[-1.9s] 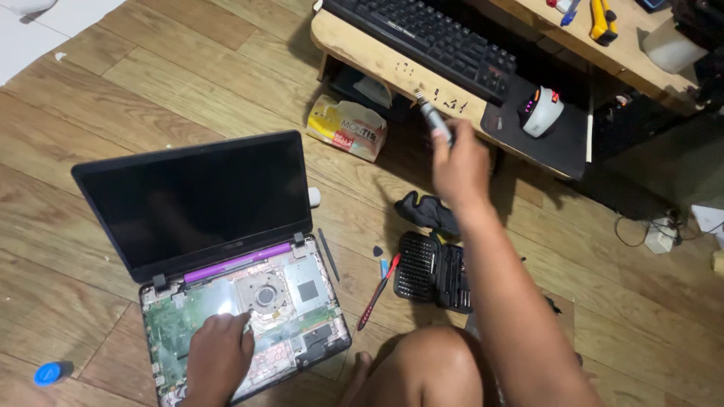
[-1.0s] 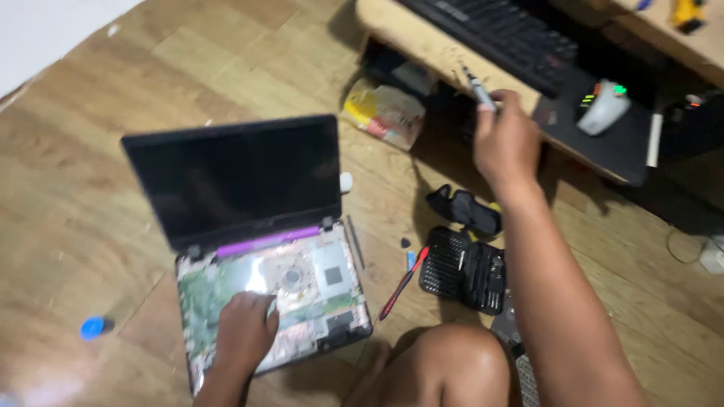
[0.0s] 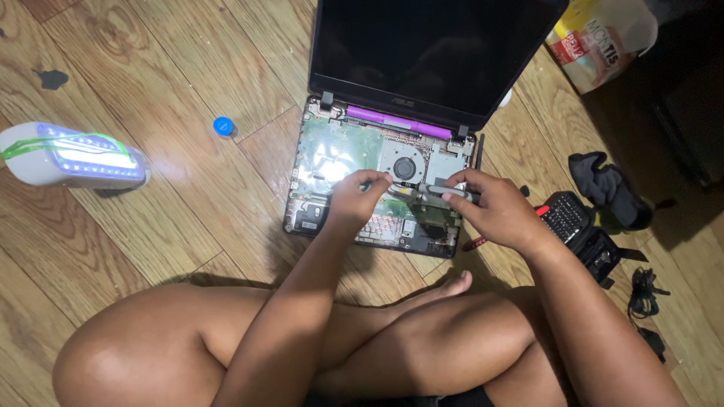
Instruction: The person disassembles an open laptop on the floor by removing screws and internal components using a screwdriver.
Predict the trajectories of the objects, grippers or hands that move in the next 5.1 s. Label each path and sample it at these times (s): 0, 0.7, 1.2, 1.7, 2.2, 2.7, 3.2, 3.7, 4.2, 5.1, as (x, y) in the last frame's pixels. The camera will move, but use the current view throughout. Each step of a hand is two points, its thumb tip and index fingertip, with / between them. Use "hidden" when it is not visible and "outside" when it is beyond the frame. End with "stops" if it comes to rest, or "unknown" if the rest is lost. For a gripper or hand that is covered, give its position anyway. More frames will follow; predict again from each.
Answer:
grey precision screwdriver: (441, 192) (442, 191) (442, 183) (401, 177) (391, 177) (381, 182) (383, 180) (380, 183) (386, 173) (382, 179)
left hand: (388, 180)/(386, 179) (384, 181)/(388, 177) (371, 175)/(372, 159) (379, 204)/(385, 171) (381, 204)/(380, 169) (388, 186)/(384, 170) (388, 189)/(380, 166) (392, 196)/(377, 165) (378, 205)/(368, 171) (368, 204)/(365, 180)
right hand: (446, 200)/(449, 190) (445, 201)/(447, 187) (444, 195)/(447, 176) (408, 184)/(414, 172) (396, 180)/(409, 174) (401, 187)/(377, 168) (398, 175)/(362, 150) (398, 174)/(356, 147) (410, 167)/(373, 137) (397, 172)/(386, 159)

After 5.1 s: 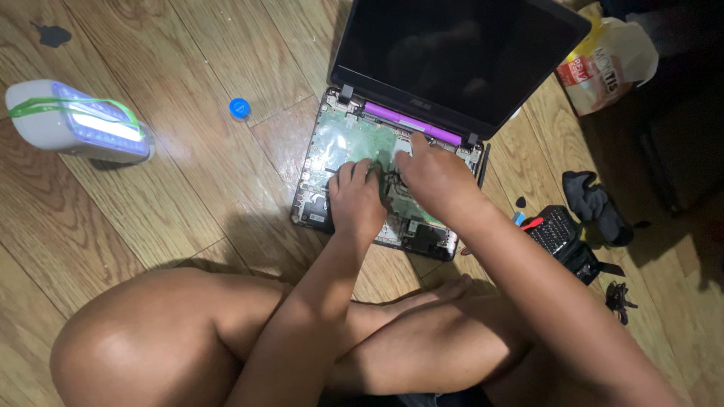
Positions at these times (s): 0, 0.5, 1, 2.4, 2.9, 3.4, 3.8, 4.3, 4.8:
grey precision screwdriver: (397, 175) (396, 175) hidden outside outside outside (476, 172) (462, 174) (464, 172)
right hand: (413, 170)/(404, 156) (405, 176)/(412, 170) (411, 186)/(409, 178) outside outside outside (479, 182)/(488, 166) (461, 183)/(468, 169) (466, 184)/(471, 165)

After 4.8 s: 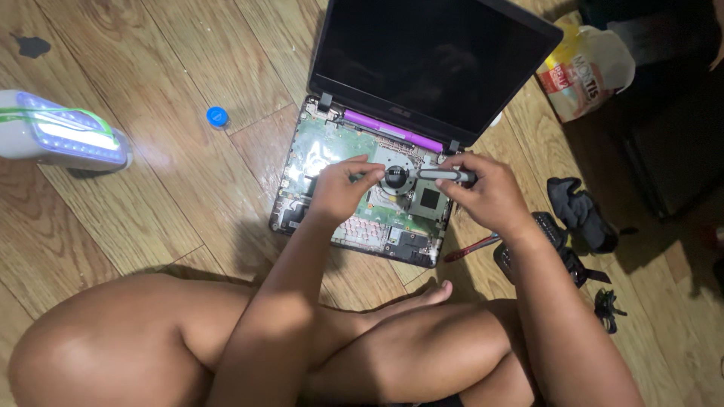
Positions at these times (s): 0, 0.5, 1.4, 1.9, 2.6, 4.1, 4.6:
grey precision screwdriver: (438, 174) (440, 177) (439, 178) (435, 172) (447, 170) (428, 169) (416, 167)
left hand: (381, 175)/(381, 167) (381, 178)/(383, 182) (381, 178)/(384, 167) (373, 159)/(383, 175) (380, 172)/(379, 164) (367, 155)/(376, 164) (360, 144)/(370, 152)
right hand: (440, 186)/(444, 167) (441, 188)/(445, 170) (442, 182)/(446, 174) (441, 180)/(446, 167) (453, 179)/(458, 164) (436, 182)/(445, 167) (422, 184)/(434, 168)

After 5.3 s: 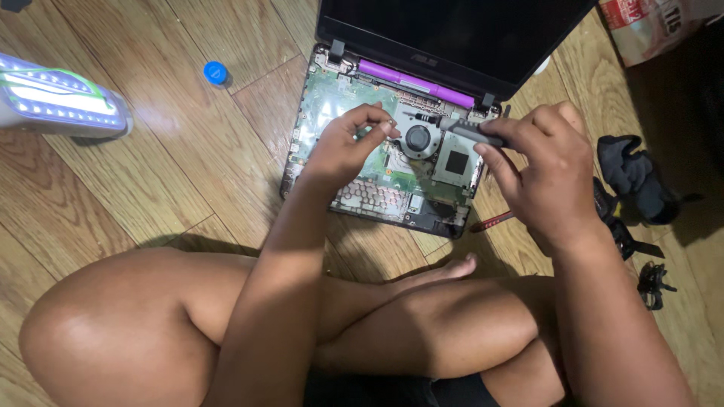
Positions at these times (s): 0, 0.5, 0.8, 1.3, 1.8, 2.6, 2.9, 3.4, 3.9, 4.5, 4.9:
grey precision screwdriver: (465, 131) (451, 136) (449, 138) (445, 140) (450, 138) (416, 101) (407, 99) (399, 97) (394, 96) (385, 90) (379, 90)
left hand: (389, 130)/(394, 129) (393, 133)/(395, 132) (395, 136)/(395, 134) (396, 140)/(395, 140) (394, 142)/(397, 137) (411, 161)/(407, 109) (411, 161)/(405, 108) (411, 162)/(400, 106) (414, 163)/(397, 105) (400, 164)/(389, 145) (398, 168)/(392, 155)
right hand: (477, 147)/(490, 134) (465, 156)/(470, 136) (466, 157)/(466, 137) (464, 159)/(461, 134) (469, 154)/(467, 131) (431, 113)/(425, 91) (421, 112)/(417, 87) (415, 109)/(409, 86) (409, 104)/(402, 82) (393, 97)/(380, 66) (382, 85)/(370, 62)

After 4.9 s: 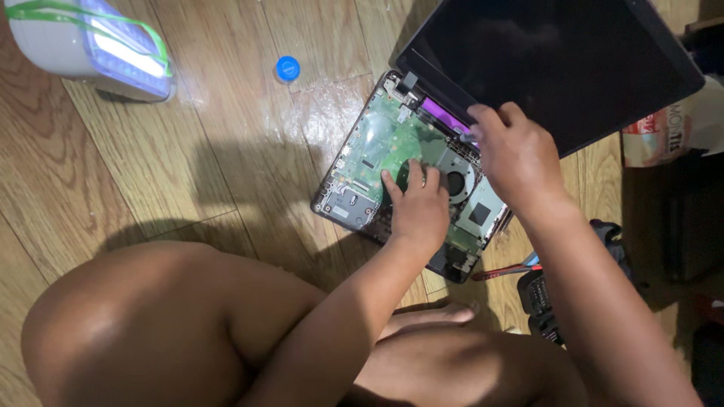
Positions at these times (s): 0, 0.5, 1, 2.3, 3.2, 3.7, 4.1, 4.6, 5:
grey precision screwdriver: (469, 137) (474, 137) (479, 135) (476, 138) (475, 140) (472, 143) (471, 142) (474, 139) (560, 197)
left hand: (439, 205)/(434, 192) (444, 211)/(434, 183) (447, 218)/(437, 181) (447, 222)/(436, 178) (449, 223)/(435, 182) (448, 223)/(435, 183) (443, 224)/(435, 181) (440, 222)/(433, 186) (435, 224)/(431, 182)
right hand: (474, 133)/(470, 111) (475, 133)/(481, 106) (482, 136)/(487, 113) (473, 142)/(479, 128) (470, 146)/(479, 135) (471, 143)/(477, 137) (469, 143)/(476, 137) (473, 140)/(476, 136) (540, 188)/(546, 183)

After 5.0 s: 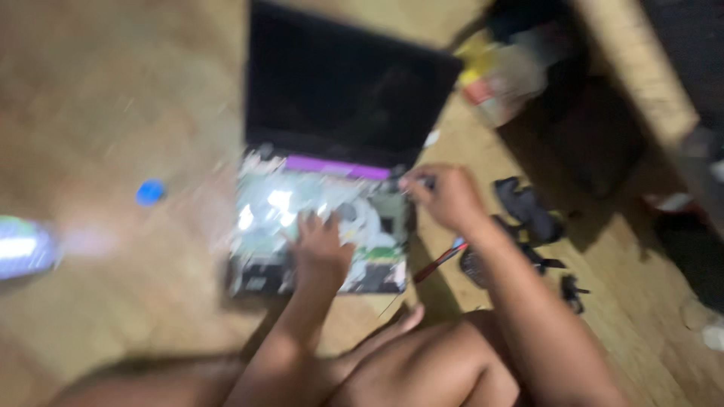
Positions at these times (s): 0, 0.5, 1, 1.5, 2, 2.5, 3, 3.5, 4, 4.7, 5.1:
grey precision screwdriver: (421, 181) (596, 159) (657, 122) (658, 138) (424, 226) (420, 223) (417, 222) (418, 220) (422, 225) (421, 226) (427, 210)
left hand: (353, 245)/(333, 211) (342, 259)/(323, 225) (338, 266)/(321, 230) (345, 260)/(327, 227) (315, 210)/(314, 210) (354, 218)/(354, 210) (358, 216)/(362, 213) (352, 213)/(357, 213) (354, 216)/(359, 218) (358, 221)/(364, 223) (306, 196)/(303, 177)
right hand: (401, 182)/(407, 175) (605, 177)/(600, 166) (654, 144)/(663, 133) (662, 155)/(667, 142) (449, 229)/(433, 218) (445, 224)/(429, 219) (444, 226)/(427, 218) (446, 226)/(432, 215) (444, 236)/(431, 221) (435, 240)/(437, 220) (435, 223)/(437, 206)

